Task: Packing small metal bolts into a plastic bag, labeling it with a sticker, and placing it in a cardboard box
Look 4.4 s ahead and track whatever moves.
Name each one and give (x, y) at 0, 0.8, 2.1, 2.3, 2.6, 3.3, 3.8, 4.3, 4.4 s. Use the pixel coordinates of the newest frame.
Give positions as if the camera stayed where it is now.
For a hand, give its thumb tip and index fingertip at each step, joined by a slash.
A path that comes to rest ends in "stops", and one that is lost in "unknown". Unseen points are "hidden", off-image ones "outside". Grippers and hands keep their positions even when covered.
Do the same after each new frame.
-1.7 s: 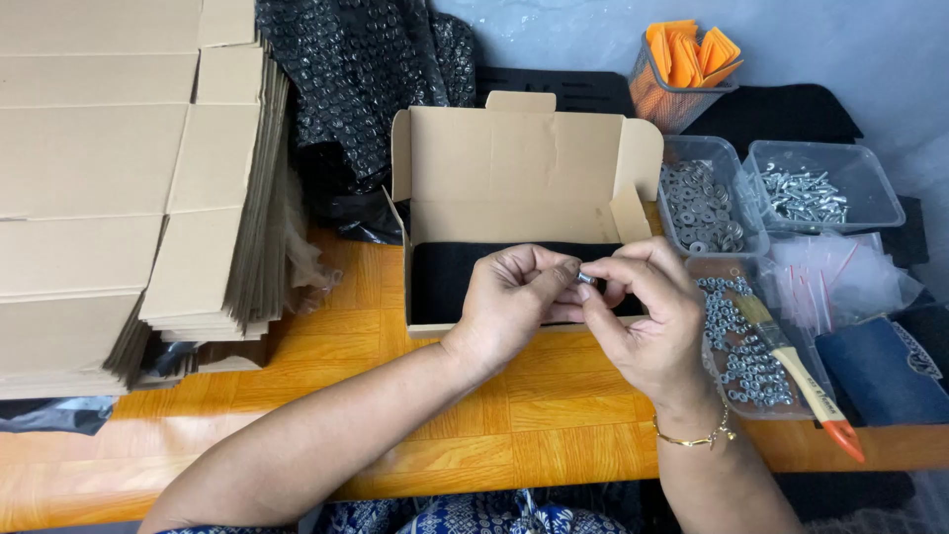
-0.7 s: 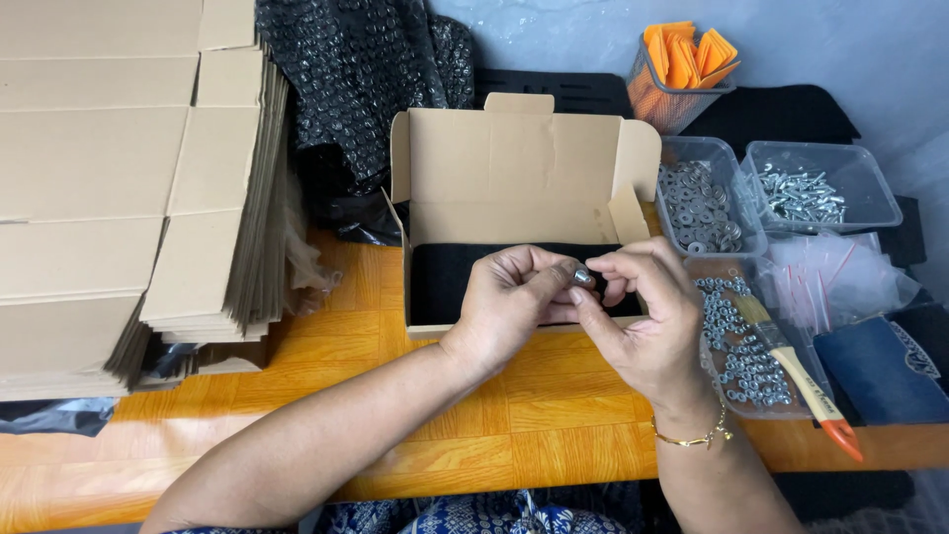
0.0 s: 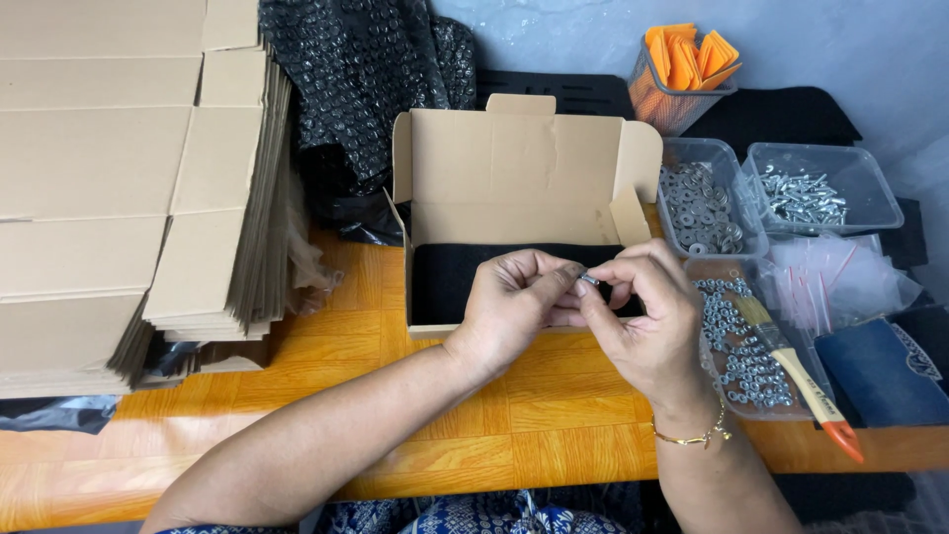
left hand: (580, 270)/(588, 274) (589, 269)/(597, 285) (530, 270)/(544, 271) (512, 275)/(521, 277) (517, 280)/(521, 275) (541, 239)/(541, 235) (547, 246)/(548, 245) stops
right hand: (585, 278)/(593, 271) (608, 274)/(610, 262) (594, 263)/(592, 254) (600, 260)/(599, 251) (592, 262)/(591, 257) (639, 237)/(636, 238) (623, 242)/(619, 245) (612, 278)/(610, 275) (618, 282)/(618, 277)

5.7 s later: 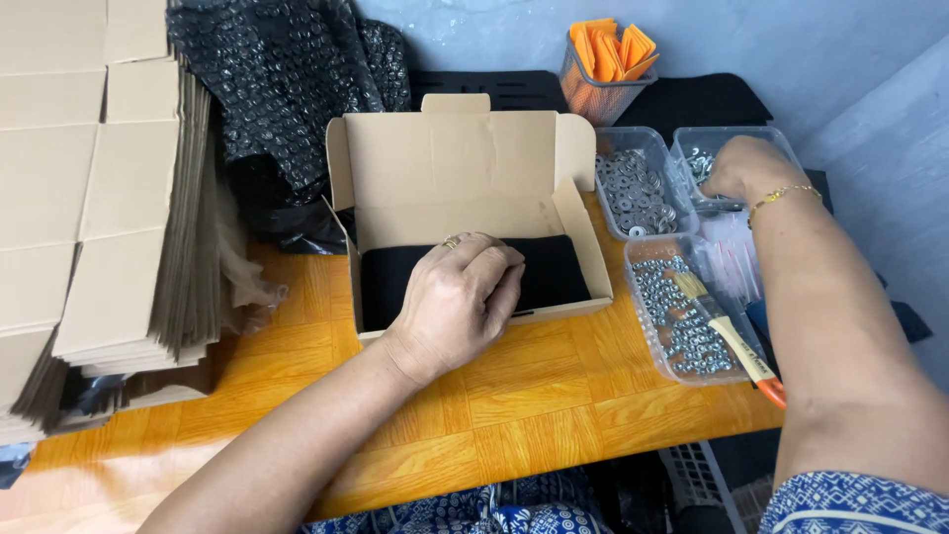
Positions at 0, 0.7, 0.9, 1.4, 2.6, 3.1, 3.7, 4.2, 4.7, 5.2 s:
small silver bolt: hidden hidden hidden (627, 202) (535, 258) (535, 259) (542, 257) (532, 251) (541, 266) (527, 270)
flat metal washer: hidden hidden hidden hidden hidden hidden (557, 254) (538, 244) (539, 261) (526, 271)
left hand: (519, 268)/(517, 266) (520, 273)/(518, 270) (519, 276)/(519, 272) (529, 258)/(538, 260) (531, 267)/(535, 258) (528, 267)/(532, 260) (530, 265)/(529, 258) (526, 258)/(523, 253) (542, 271)/(539, 263) (527, 253)/(534, 250)
right hand: (695, 197)/(730, 187) (718, 201)/(735, 196) (703, 179)/(734, 169) (629, 196)/(630, 180) (639, 218)/(642, 199) (647, 208)/(645, 204) (559, 257)/(557, 252) (547, 246)/(543, 239) (548, 269)/(541, 254) (540, 275)/(527, 262)

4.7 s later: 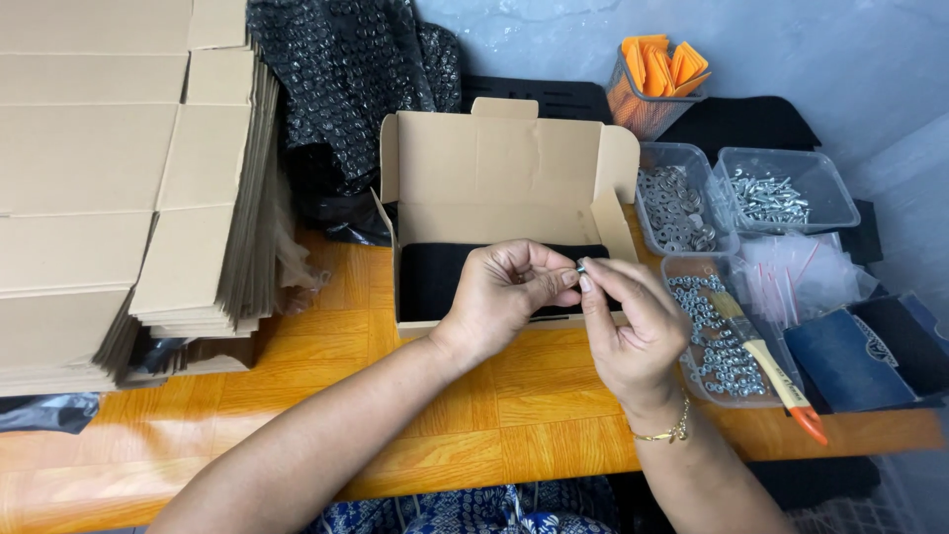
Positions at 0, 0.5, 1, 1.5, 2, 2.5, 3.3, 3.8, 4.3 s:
small silver bolt: (578, 271) (563, 275) (569, 279) (568, 279) (554, 277) (563, 289) (559, 286) (558, 278) (545, 257)
flat metal washer: (581, 266) (565, 275) (569, 279) (568, 280) (554, 277) (561, 289) (557, 286) (555, 280) hidden
left hand: (579, 277)/(576, 269) (565, 258)/(571, 255) (565, 273)/(568, 259) (567, 277)/(572, 259) (547, 268)/(558, 261) (560, 288)/(567, 277) (565, 290)/(568, 273) (561, 280)/(565, 266) (549, 261)/(552, 252)
right hand: (589, 274)/(584, 259) (581, 280)/(570, 265) (565, 287)/(574, 269) (569, 286)/(571, 266) (676, 270)/(671, 264) (686, 335)/(689, 319) (701, 327)/(690, 323) (712, 288)/(695, 271) (552, 258)/(546, 244)

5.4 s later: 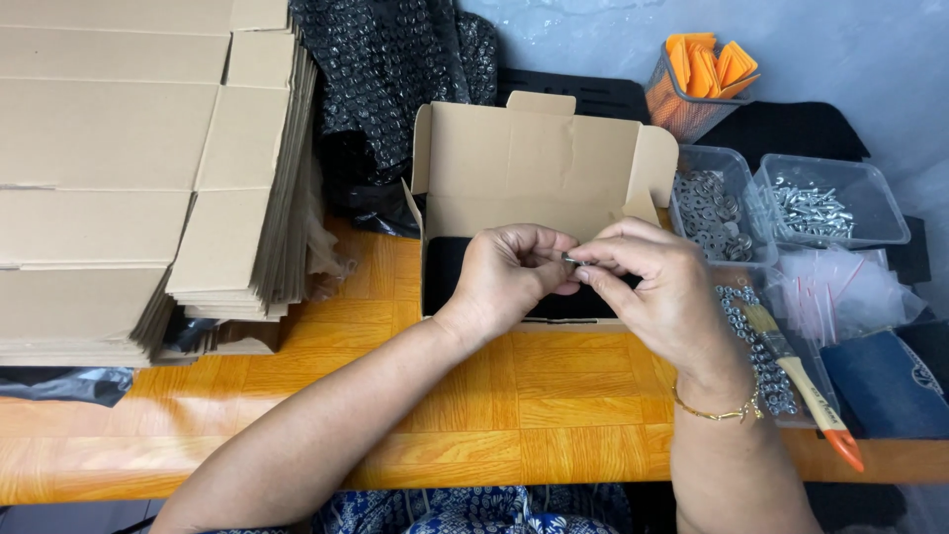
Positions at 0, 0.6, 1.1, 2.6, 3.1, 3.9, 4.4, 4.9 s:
right hand: (579, 268)/(569, 259) (584, 262)/(571, 262) (588, 261)/(578, 258) (590, 266)/(582, 254) (594, 264)/(585, 252) (592, 266)/(590, 258) (593, 268)/(592, 261) (593, 259)/(585, 245)

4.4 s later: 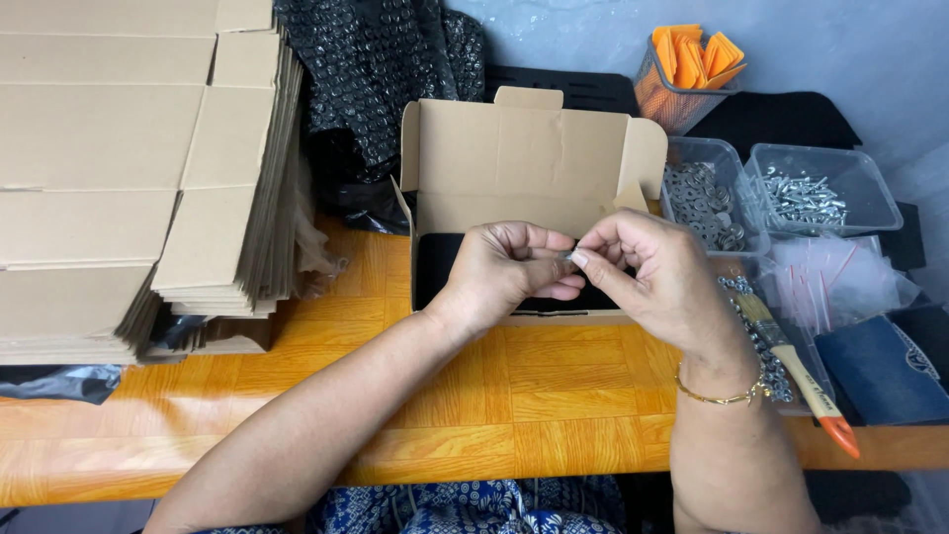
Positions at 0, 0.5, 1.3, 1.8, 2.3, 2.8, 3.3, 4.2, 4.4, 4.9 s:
right hand: (581, 259)/(580, 252) (580, 250)/(572, 237) (572, 257)/(563, 252) (573, 262)/(562, 256) (568, 265)/(568, 260) (571, 267)/(572, 262) (571, 264)/(572, 266) (568, 263)/(570, 262) (565, 262)/(575, 266) (563, 247)/(585, 273)

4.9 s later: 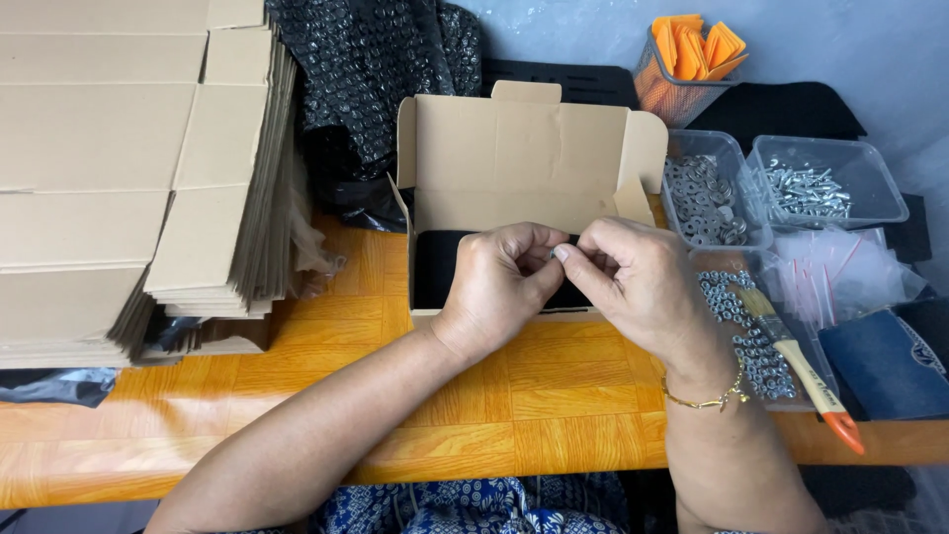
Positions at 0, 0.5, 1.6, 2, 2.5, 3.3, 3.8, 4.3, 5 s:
left hand: (562, 255)/(567, 245) (563, 264)/(565, 245) (569, 268)/(571, 249) (569, 271)/(572, 250) (571, 272)/(573, 251) (570, 274)/(574, 252) (571, 273)/(574, 250) (576, 277)/(577, 254) (579, 281)/(580, 255)
right hand: (561, 243)/(584, 270) (576, 251)/(572, 220) (567, 260)/(562, 237) (569, 257)/(566, 243) (574, 251)/(573, 238) (570, 262)/(570, 256) (570, 255)/(568, 240) (572, 249)/(582, 258) (574, 254)/(580, 258)

